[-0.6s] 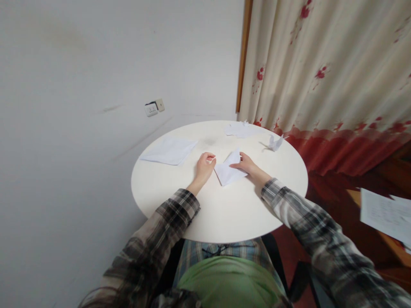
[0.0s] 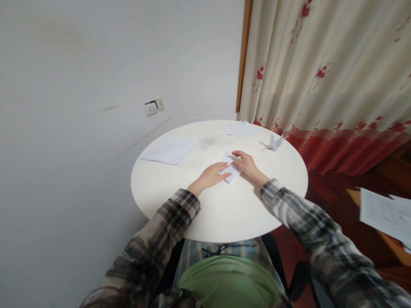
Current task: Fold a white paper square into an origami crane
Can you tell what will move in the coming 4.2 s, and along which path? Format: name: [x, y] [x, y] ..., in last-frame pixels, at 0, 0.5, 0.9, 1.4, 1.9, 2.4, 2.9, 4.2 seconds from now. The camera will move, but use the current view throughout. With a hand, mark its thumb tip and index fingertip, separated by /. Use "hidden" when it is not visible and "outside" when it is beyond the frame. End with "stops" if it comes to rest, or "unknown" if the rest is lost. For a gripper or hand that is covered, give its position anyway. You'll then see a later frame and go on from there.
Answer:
folded white origami paper: [230, 169] [229, 168] [229, 168] [222, 167] [223, 166] [225, 168] [224, 167] [221, 165]
left hand: [230, 174]/[231, 167] [231, 186]/[231, 167] [230, 173]/[231, 167] [221, 161]/[217, 161] [215, 159]/[213, 154] [229, 173]/[231, 169] [226, 172]/[229, 165] [222, 170]/[225, 158]
right hand: [233, 163]/[231, 154] [232, 165]/[229, 163] [230, 162]/[229, 164] [227, 164]/[228, 169] [229, 164]/[232, 169] [229, 163]/[231, 168] [232, 160]/[231, 162] [227, 167]/[232, 166]

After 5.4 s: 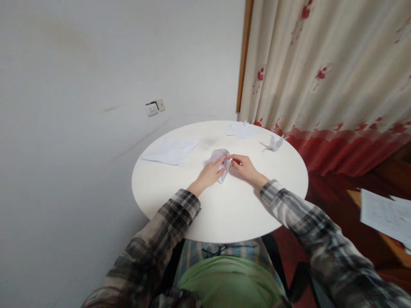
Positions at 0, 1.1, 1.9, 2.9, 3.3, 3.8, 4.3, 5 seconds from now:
left hand: [225, 169]/[226, 156] [226, 173]/[226, 157] [226, 174]/[226, 157] [226, 174]/[225, 157] [226, 174]/[226, 157] [229, 171]/[226, 159] [230, 179]/[226, 161] [227, 173]/[228, 167]
right hand: [234, 163]/[225, 160] [235, 164]/[228, 165] [233, 164]/[230, 166] [236, 164]/[228, 164] [232, 164]/[228, 164] [230, 166]/[227, 164] [230, 167]/[227, 165] [229, 168]/[229, 148]

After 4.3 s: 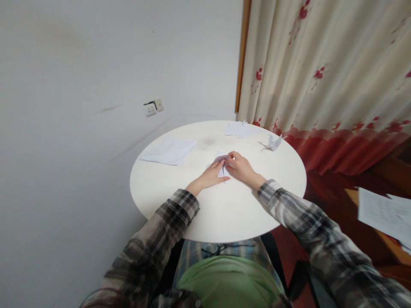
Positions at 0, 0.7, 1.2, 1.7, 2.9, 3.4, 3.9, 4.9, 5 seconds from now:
left hand: [229, 178]/[225, 161] [226, 173]/[227, 167] [223, 170]/[225, 165] [223, 171]/[224, 165] [223, 171]/[222, 170] [223, 171]/[223, 171] [223, 170]/[225, 168] stops
right hand: [229, 167]/[225, 164] [227, 168]/[228, 147] [226, 170]/[225, 155] [226, 170]/[225, 156] [227, 168]/[226, 162] [227, 169]/[228, 164] [227, 169]/[230, 168] stops

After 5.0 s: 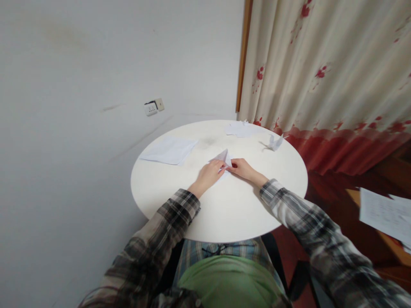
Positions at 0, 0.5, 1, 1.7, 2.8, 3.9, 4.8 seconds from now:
folded white origami paper: [222, 166] [220, 172] [220, 175] [219, 174] [221, 169] stops
left hand: [224, 169]/[226, 168] [227, 166]/[224, 152] [225, 164]/[226, 165] [221, 160]/[221, 164] [218, 164]/[216, 156] [217, 167]/[214, 161] [215, 166]/[214, 161]

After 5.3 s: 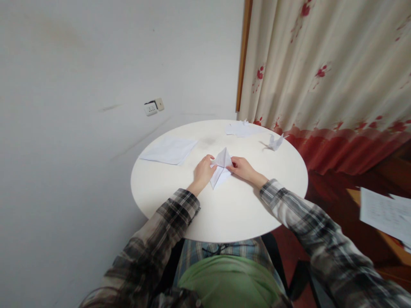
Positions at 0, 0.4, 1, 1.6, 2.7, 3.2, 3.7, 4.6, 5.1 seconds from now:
folded white origami paper: [220, 168] [222, 168] [223, 164] [223, 164] [225, 164] [225, 164] [225, 165] [229, 171] [229, 166]
left hand: [215, 166]/[214, 159] [218, 165]/[218, 158] [215, 165]/[214, 163] [217, 166]/[218, 158] [221, 168]/[224, 164] [221, 166]/[224, 165] [220, 166]/[224, 164] [223, 169]/[222, 171] [224, 171]/[226, 166]

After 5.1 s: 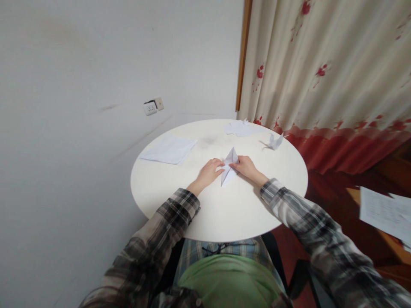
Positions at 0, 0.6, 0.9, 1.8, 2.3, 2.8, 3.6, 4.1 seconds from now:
folded white origami paper: [229, 166] [232, 165] [232, 165] [231, 166] [228, 172] stops
left hand: [224, 170]/[226, 166] [227, 176]/[228, 166] [227, 181]/[228, 167] [227, 173]/[228, 168] [223, 170]/[223, 169] stops
right hand: [231, 164]/[234, 165] [234, 162]/[237, 161] [233, 163]/[237, 161] [233, 163]/[237, 162] [226, 169]/[230, 169] [227, 168]/[229, 167] [227, 168]/[225, 163] [227, 168]/[223, 163]

